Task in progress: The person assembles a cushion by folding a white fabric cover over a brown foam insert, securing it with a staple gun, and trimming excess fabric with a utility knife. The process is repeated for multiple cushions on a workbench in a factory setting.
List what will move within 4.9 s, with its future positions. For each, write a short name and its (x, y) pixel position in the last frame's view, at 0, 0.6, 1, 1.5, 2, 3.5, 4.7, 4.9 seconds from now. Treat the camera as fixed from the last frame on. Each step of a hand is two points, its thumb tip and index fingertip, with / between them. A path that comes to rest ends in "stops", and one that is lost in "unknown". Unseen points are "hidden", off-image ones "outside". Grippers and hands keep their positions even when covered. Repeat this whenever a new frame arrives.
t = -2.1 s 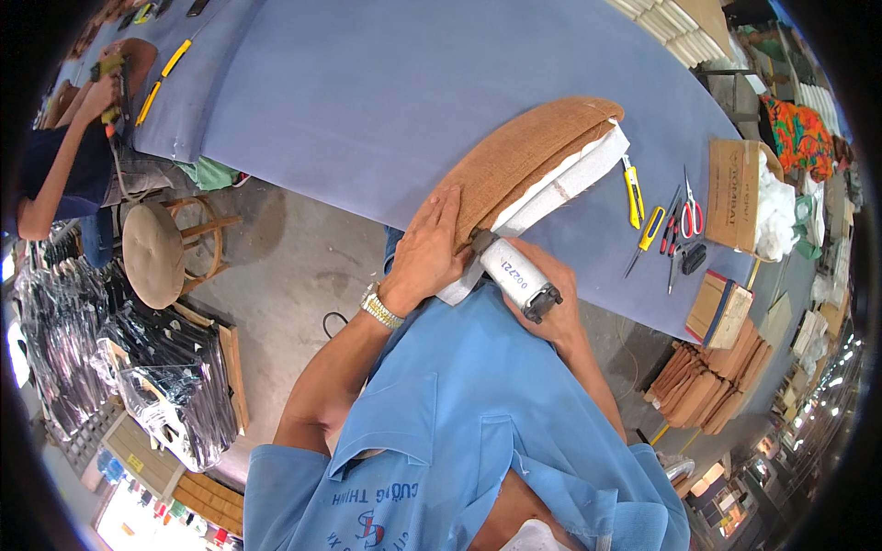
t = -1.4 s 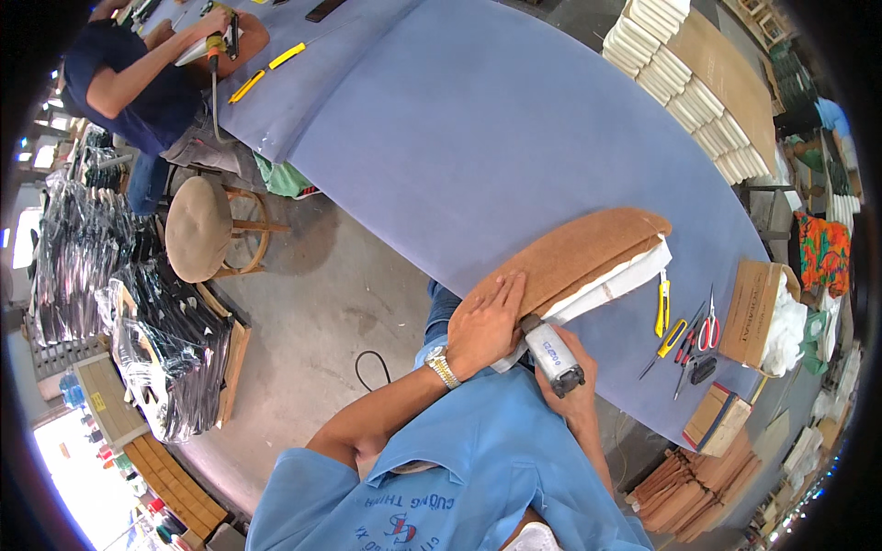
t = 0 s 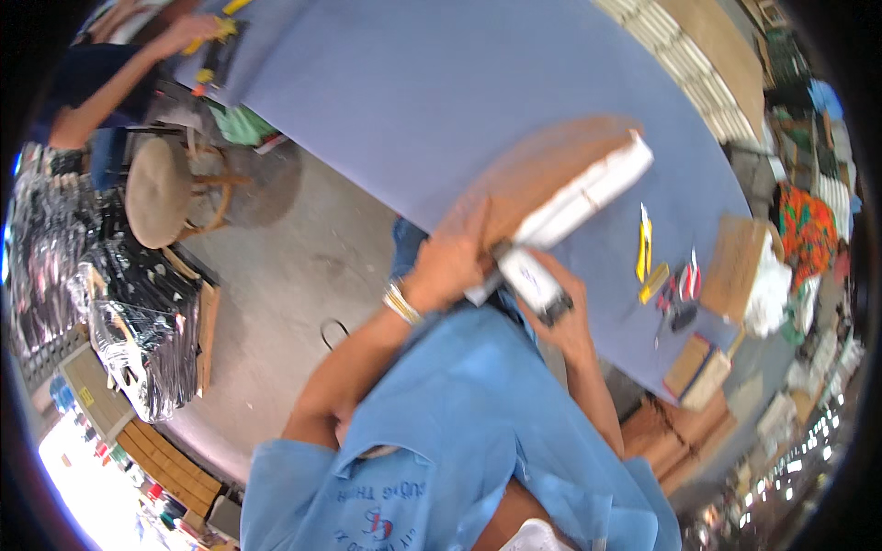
silver pneumatic staple gun: (531, 282) (524, 300) (525, 292) (515, 300) (510, 300) (493, 305) (493, 313) (498, 308)
left hand: (489, 267)/(476, 201) (476, 269)/(479, 197) (479, 278)/(472, 197) (468, 275)/(461, 207) (465, 278)/(458, 209) (450, 281)/(447, 213) (452, 288)/(449, 223) (455, 281)/(450, 219)
right hand: (518, 299)/(524, 252) (513, 314)/(521, 263) (511, 300)/(519, 256) (504, 313)/(512, 267) (497, 313)/(506, 264) (479, 315)/(484, 268) (479, 327)/(483, 279) (493, 323)/(497, 274)

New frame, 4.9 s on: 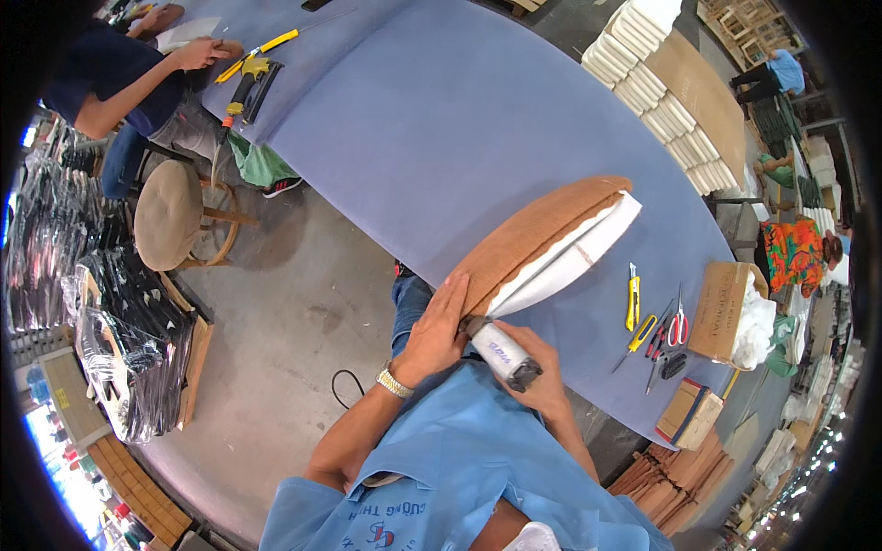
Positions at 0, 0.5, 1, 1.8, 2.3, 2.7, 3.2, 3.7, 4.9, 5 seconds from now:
brown cushion with white fabric: (544, 248) (555, 242) (555, 248) (527, 281) (472, 203) (465, 190) (470, 194) (486, 202) (468, 187) (468, 189)
silver pneumatic staple gun: (502, 354) (583, 296) (595, 293) stops
yellow and black utility knife: (633, 299) (633, 299) (633, 299) (633, 299) (633, 299) (633, 299) (629, 284) (621, 251) (532, 87) (521, 94)
left hand: (461, 330)/(459, 272) (499, 303)/(504, 260) (528, 304)/(537, 274) (454, 300)/(414, 232) (454, 228)/(442, 242) (436, 224)/(430, 241) (450, 250)/(443, 249) (504, 127)/(499, 91) (452, 91)/(445, 98) (445, 93)/(443, 102)
right hand: (498, 366)/(502, 322) (582, 261)/(583, 251) (583, 241)/(567, 256) (518, 210)/(508, 195) (471, 176)/(457, 165) (580, 254)/(587, 240) (618, 287)/(631, 279) (617, 239)/(624, 232) (503, 88)/(505, 78) (491, 96)/(496, 80)

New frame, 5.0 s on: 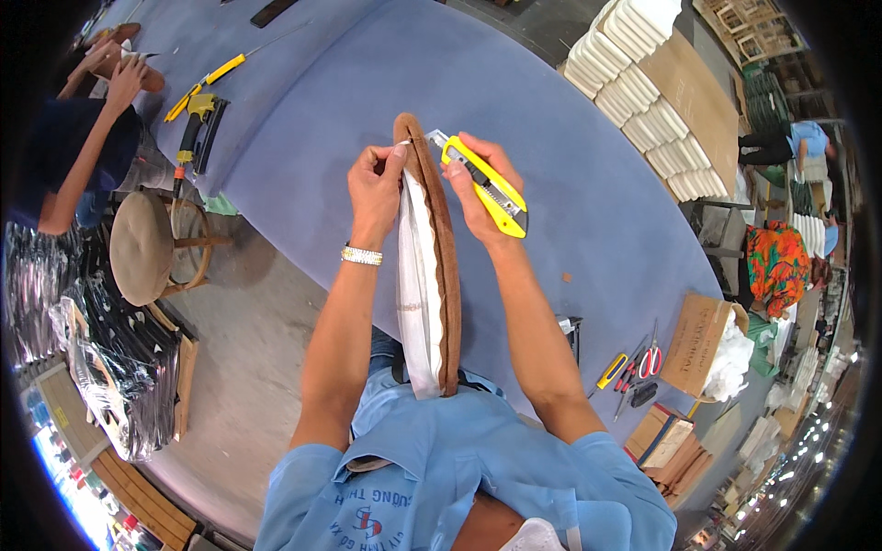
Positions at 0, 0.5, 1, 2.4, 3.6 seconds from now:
brown cushion with white fabric: (429, 259) (433, 260) (434, 258) (436, 263) (440, 291)
yellow and black utility knife: (484, 185) (459, 180) (464, 192) (495, 264) (515, 399)
left hand: (403, 146)/(402, 155) (404, 148)/(405, 156) (406, 144)/(407, 153) (403, 131)/(395, 143) (487, 231)/(454, 214)
right hand: (452, 163)/(461, 137) (433, 168)/(437, 141) (435, 177)/(441, 154) (455, 238)/(460, 213) (470, 364)/(481, 340)

